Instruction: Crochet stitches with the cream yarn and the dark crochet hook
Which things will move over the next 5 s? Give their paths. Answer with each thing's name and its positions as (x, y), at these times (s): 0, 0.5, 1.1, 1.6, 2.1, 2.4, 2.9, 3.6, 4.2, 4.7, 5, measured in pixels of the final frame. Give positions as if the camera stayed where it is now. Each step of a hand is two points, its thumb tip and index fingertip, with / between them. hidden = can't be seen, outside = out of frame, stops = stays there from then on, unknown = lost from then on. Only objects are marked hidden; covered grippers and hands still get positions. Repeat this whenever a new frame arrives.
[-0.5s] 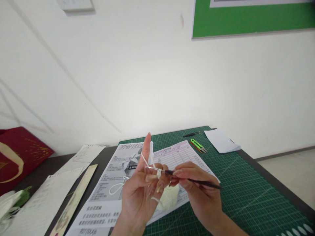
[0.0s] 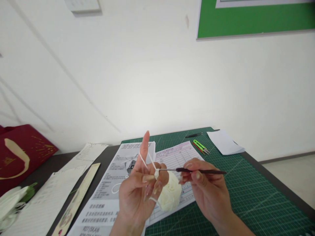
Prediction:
dark crochet hook: (194, 171) (195, 172) (186, 163) (187, 168) (189, 164) (191, 167) (189, 169) (188, 173) (190, 181) (190, 176) (190, 172)
cream yarn crochet piece: (157, 174) (156, 178) (165, 174) (172, 167) (174, 169) (177, 173) (176, 176) (171, 173) (164, 174) (168, 171) (170, 172)
left hand: (153, 176)/(150, 136) (150, 180)/(151, 137) (167, 175)/(148, 136) (174, 170)/(161, 137) (169, 171)/(162, 138) (168, 174)/(165, 139) (167, 174)/(161, 136) (163, 174)/(164, 140) (160, 171)/(162, 144) (165, 171)/(167, 145) (165, 170)/(168, 144)
right hand: (194, 173)/(192, 170) (196, 175)/(194, 174) (188, 161)/(182, 159) (179, 168)/(174, 162) (181, 167)/(178, 164) (183, 172)/(179, 167) (182, 175)/(177, 169) (178, 171)/(178, 169) (174, 179)/(170, 177) (172, 174)/(170, 163) (173, 171)/(175, 168)

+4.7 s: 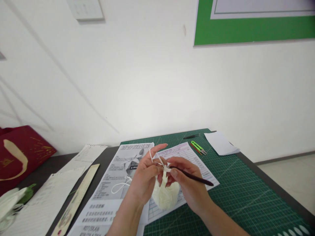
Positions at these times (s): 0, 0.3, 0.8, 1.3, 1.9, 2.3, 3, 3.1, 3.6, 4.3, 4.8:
dark crochet hook: (186, 174) (186, 170) (183, 162) (180, 165) (182, 167) (183, 164) (186, 165) (186, 166) (181, 161) (182, 160) (179, 163)
cream yarn crochet piece: (166, 170) (167, 171) (168, 168) (165, 169) (167, 169) (163, 167) (158, 161) (159, 161) (168, 168) stops
left hand: (163, 170)/(165, 145) (164, 169)/(167, 145) (167, 166)/(167, 145) (162, 167)/(163, 144) (163, 169)/(166, 145) (158, 167)/(161, 142) (157, 159)/(146, 144) (157, 159)/(145, 145) (164, 172)/(168, 166) (168, 178)/(169, 168) (172, 169)/(169, 179)
right hand: (170, 173)/(168, 162) (171, 169)/(172, 167) (170, 165)/(170, 161) (168, 169)/(171, 163) (165, 172)/(176, 168) (180, 162)/(179, 160) (182, 167)/(181, 161) (182, 166)/(181, 161) (182, 157)/(179, 158) (182, 155)/(180, 158) (168, 168)/(169, 162)

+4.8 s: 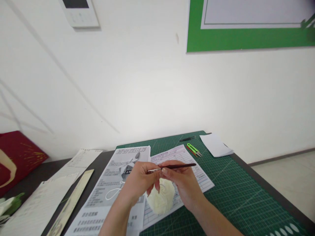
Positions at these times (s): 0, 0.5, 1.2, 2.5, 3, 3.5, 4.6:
dark crochet hook: (173, 167) (176, 163) (184, 160) (178, 162) (178, 162) (178, 162) (179, 169)
cream yarn crochet piece: (160, 172) (160, 171) (169, 167) (164, 172) (165, 174) (165, 170) (162, 170)
left hand: (167, 173)/(163, 183) (166, 167)/(167, 176) (141, 161)/(142, 158) (136, 155)/(150, 145) (141, 161)/(151, 168) (168, 169)/(160, 142) (161, 166)/(157, 144)
right hand: (163, 172)/(163, 166) (165, 169)/(167, 163) (172, 165)/(175, 159) (165, 173)/(168, 164) (168, 171)/(169, 163) (168, 169)/(171, 162) (165, 172)/(165, 166)

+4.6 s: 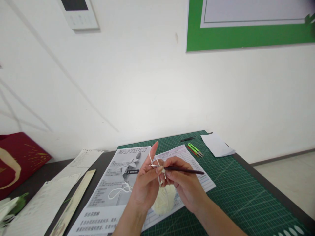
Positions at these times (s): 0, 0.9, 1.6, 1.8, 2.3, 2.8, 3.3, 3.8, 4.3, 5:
dark crochet hook: (179, 170) (167, 190) (176, 167) (176, 167) (174, 167) (178, 179) (173, 170) (183, 175) (179, 168) (180, 168)
cream yarn crochet piece: (162, 171) (157, 171) (162, 172) (161, 171) (162, 174) (158, 177) (157, 177) (157, 173) (159, 172) (157, 170)
left hand: (161, 167)/(157, 144) (157, 162)/(148, 142) (162, 168)/(155, 144) (160, 170)/(157, 145) (160, 173)/(155, 145) (155, 176)/(153, 147) (155, 177)/(149, 145) (154, 172)/(146, 143) (156, 174)/(144, 142) (155, 170)/(135, 140)
right hand: (166, 173)/(166, 167) (151, 196)/(162, 157) (164, 172)/(165, 166) (165, 173)/(166, 165) (163, 175)/(172, 169) (160, 182)/(172, 177) (173, 168)/(169, 169) (174, 175)/(178, 171) (180, 164)/(176, 165) (178, 168)/(175, 163)

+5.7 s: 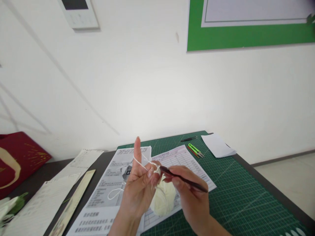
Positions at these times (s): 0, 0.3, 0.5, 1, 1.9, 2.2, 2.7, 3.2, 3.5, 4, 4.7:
dark crochet hook: (179, 178) (173, 172) (178, 171) (182, 174) (191, 177) (195, 183) (183, 207) (177, 211) (172, 206) (168, 203) (181, 201)
cream yarn crochet piece: (157, 170) (155, 177) (155, 184) (155, 189) (154, 189) (154, 188) (155, 185) (157, 183) (156, 182) (158, 186) (156, 173)
left hand: (155, 173)/(138, 141) (150, 175)/(138, 141) (150, 181)/(142, 142) (150, 182)/(144, 143) (148, 183)/(144, 144) (150, 182)/(145, 144) (150, 181)/(150, 144) (151, 179)/(149, 143) (151, 182)/(141, 142) (152, 186)/(146, 143) (151, 173)/(134, 141)
right hand: (173, 180)/(172, 171) (176, 174)/(173, 168) (179, 171)/(176, 169) (187, 169)/(184, 172) (194, 176)/(190, 180) (195, 186)/(189, 186) (182, 211)/(178, 208) (180, 225)/(176, 219) (170, 211)/(171, 217) (172, 215)/(162, 212) (176, 198)/(169, 193)

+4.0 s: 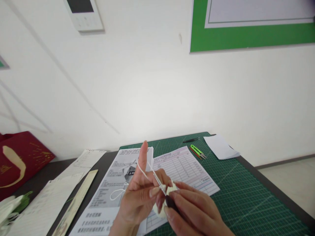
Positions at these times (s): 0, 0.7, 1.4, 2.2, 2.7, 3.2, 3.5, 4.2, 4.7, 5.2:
dark crochet hook: (172, 206) (185, 204) (202, 175) (198, 183) (193, 187) (193, 176) (194, 176) (185, 168) (199, 177) (192, 183)
cream yarn crochet piece: (162, 188) (160, 174) (164, 182) (169, 170) (164, 178) (159, 179) (159, 183) (165, 181) (169, 173) (164, 177)
left hand: (156, 188)/(149, 144) (154, 175)/(137, 141) (158, 180)/(147, 143) (165, 171)/(148, 145) (160, 180)/(152, 145) (154, 180)/(149, 144) (153, 183)/(152, 146) (163, 185)/(156, 156) (167, 174)/(157, 150) (159, 180)/(165, 150)
right hand: (177, 218)/(166, 215) (181, 201)/(173, 196) (197, 174)/(192, 176) (183, 180)/(180, 172) (182, 187)/(179, 182) (191, 177)/(187, 173) (193, 177)/(188, 173) (185, 163)/(180, 165) (187, 175)/(184, 169) (183, 183)/(181, 180)

